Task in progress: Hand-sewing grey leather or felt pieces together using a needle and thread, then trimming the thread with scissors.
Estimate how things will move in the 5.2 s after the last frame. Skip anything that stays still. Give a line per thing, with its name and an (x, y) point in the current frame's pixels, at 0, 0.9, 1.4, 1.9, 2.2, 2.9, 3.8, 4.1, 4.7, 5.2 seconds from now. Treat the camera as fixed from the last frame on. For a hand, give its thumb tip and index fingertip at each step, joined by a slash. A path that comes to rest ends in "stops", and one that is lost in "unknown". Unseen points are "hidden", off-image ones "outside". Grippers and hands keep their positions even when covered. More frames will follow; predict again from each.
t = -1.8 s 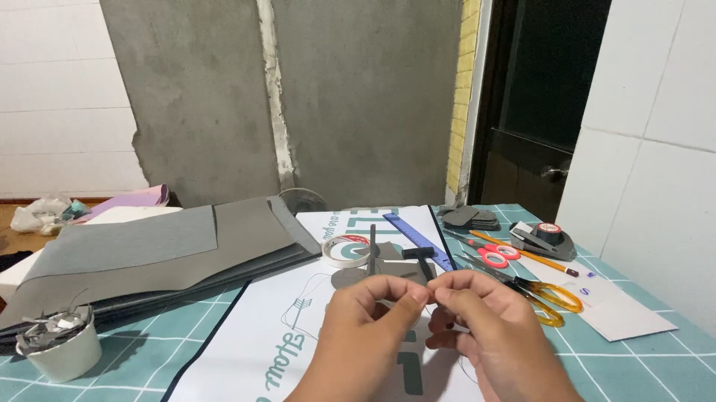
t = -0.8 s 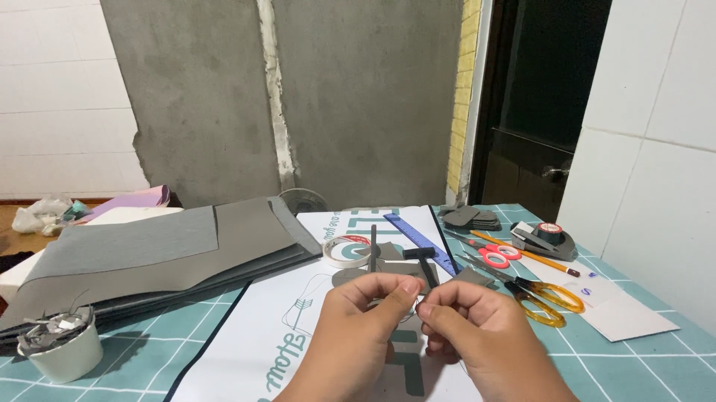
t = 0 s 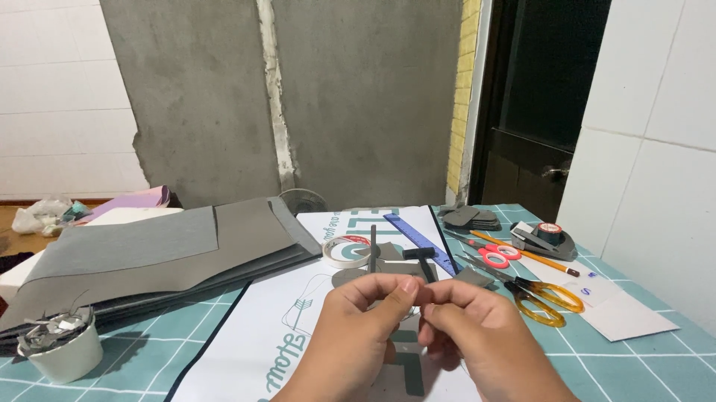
thin grey thread with needle: (418, 310) (408, 324) (408, 324) (426, 318) (429, 341) (446, 333) (435, 334) (436, 334) (424, 311) (434, 291)
left hand: (414, 279)/(426, 292) (417, 282)/(424, 294) (419, 283)/(425, 297) (423, 286)/(425, 296) (433, 298)/(437, 309) (447, 318)/(447, 320) (437, 304)/(441, 307) (438, 308)/(437, 315) (424, 285)/(423, 299) (389, 263)/(393, 279)
right hand: (425, 304)/(411, 306) (409, 315)/(399, 321) (410, 318)/(397, 324) (437, 295)/(420, 287) (436, 291)/(425, 289) (439, 287)/(451, 308) (435, 296)/(436, 308) (432, 295)/(430, 301) (424, 318)/(407, 272) (466, 281)/(453, 261)

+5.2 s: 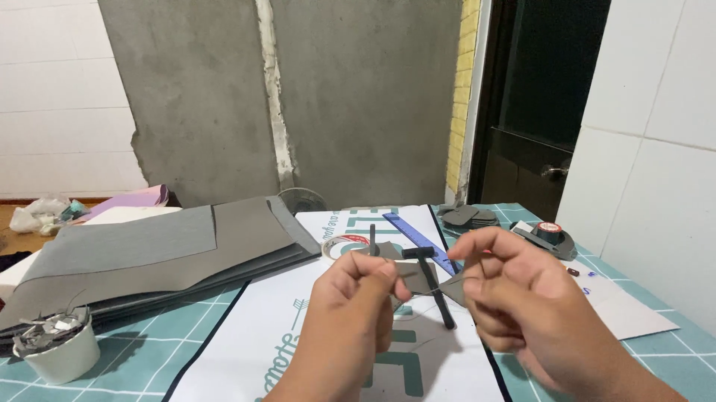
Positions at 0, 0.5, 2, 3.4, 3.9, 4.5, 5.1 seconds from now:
thin grey thread with needle: (434, 291) (418, 314) (432, 313) (424, 305) (418, 311) (419, 302) (407, 302)
left hand: (388, 264)/(392, 279) (386, 307)/(396, 323) (400, 290)/(395, 273) (399, 278)/(391, 290) (406, 292)/(380, 282) (413, 290)/(375, 294) (384, 280)/(388, 255)
right hand: (466, 282)/(453, 262) (448, 314)/(426, 293) (450, 314)/(452, 321) (458, 325)/(466, 349) (439, 338)/(440, 342) (447, 330)/(429, 317) (436, 336)/(428, 327)

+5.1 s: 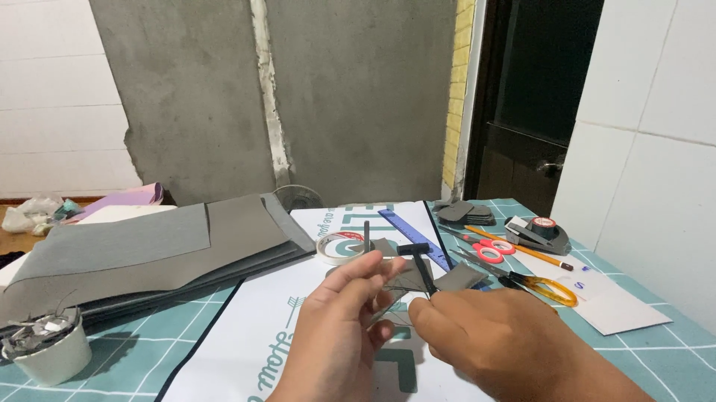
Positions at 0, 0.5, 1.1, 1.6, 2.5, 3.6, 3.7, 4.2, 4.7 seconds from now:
thin grey thread with needle: (403, 299) (429, 312) (420, 307) (397, 298) (390, 297) (422, 317) (423, 311) (431, 330) (407, 316)
left hand: (380, 278)/(383, 253) (403, 286)/(424, 296) (425, 285)/(443, 306) (380, 256)/(398, 259) (367, 249)/(384, 248) (405, 269)/(422, 276) (401, 268)/(420, 274) (422, 314)/(416, 347) (443, 380)/(439, 392)
right hand: (431, 333)/(424, 324) (460, 290)/(457, 291) (434, 335)/(444, 348) (433, 348)/(431, 349) (440, 358)/(439, 358) (415, 321)/(412, 241) (432, 305)/(410, 246) (483, 338)/(462, 338) (445, 372)/(405, 346)

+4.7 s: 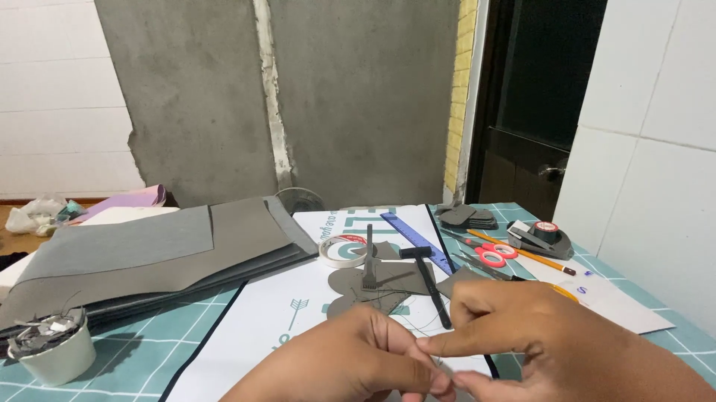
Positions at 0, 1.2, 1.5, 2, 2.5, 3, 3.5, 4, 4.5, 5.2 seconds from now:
thin grey thread with needle: (412, 318) (433, 314) (420, 308) (433, 328) (432, 307) (420, 308) (413, 306) (412, 302) (417, 305) (437, 324)
left hand: (448, 383)/(444, 395) (372, 282)/(381, 275) (399, 302)/(377, 278) (400, 313)/(383, 309) (412, 292)/(371, 267) (397, 300)/(400, 302) (387, 291)/(383, 292) (383, 299)/(365, 263) (408, 284)/(373, 286) (432, 298)/(400, 294)
right hand: (450, 374)/(411, 349) (448, 311)/(443, 309) (437, 324)/(435, 321) (446, 308)/(445, 315) (443, 294)/(446, 304) (443, 308)/(440, 311) (445, 303)/(451, 327) (441, 310)/(446, 326) (442, 336)/(448, 341) (465, 315)/(471, 319)

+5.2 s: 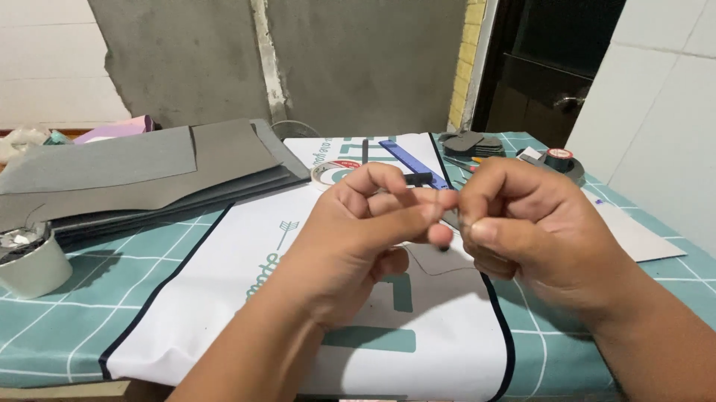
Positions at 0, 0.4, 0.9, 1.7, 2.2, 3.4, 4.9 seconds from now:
thin grey thread with needle: (441, 234) (445, 234) (441, 234) (429, 243) (426, 242) (423, 238) (440, 236)
left hand: (437, 206)/(400, 202) (447, 221)/(424, 210) (446, 226)/(419, 228) (414, 246)/(373, 230) (404, 234)/(371, 222) (413, 213)/(385, 215) (446, 239)/(448, 235)
right hand: (475, 224)/(480, 231) (464, 211)/(465, 216) (451, 215)/(453, 220) (445, 241)/(429, 242) (430, 240)/(432, 252) (426, 236)/(429, 246) (443, 231)/(457, 237)

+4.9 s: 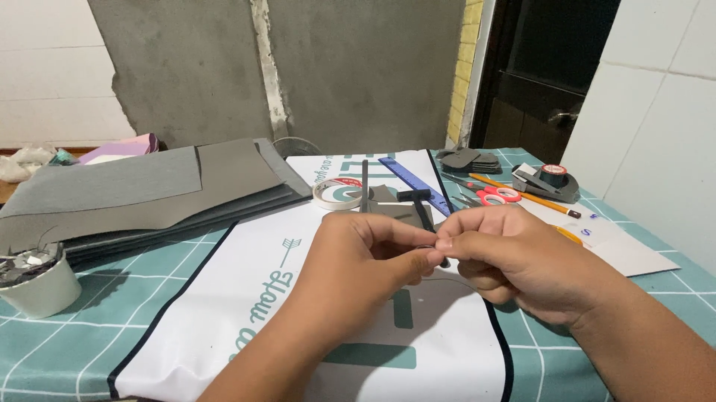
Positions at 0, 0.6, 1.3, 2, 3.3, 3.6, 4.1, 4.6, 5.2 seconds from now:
thin grey thread with needle: (435, 252) (439, 243) (440, 237) (439, 241) (441, 241) (444, 241) (443, 238) (449, 234) (422, 250)
left hand: (440, 256)/(443, 251) (431, 240)/(436, 247) (420, 237)/(427, 241) (409, 234)/(413, 245) (425, 252)/(423, 265) (441, 252)/(440, 268) (433, 251)/(441, 272) (416, 252)/(438, 275) (397, 246)/(421, 265)
right hand: (438, 247)/(452, 253) (447, 230)/(460, 246) (455, 222)/(473, 232) (471, 204)/(494, 209) (473, 198)/(496, 206) (468, 202)/(486, 208) (477, 195)/(515, 209) (487, 184)/(520, 203) (428, 243)/(417, 245)

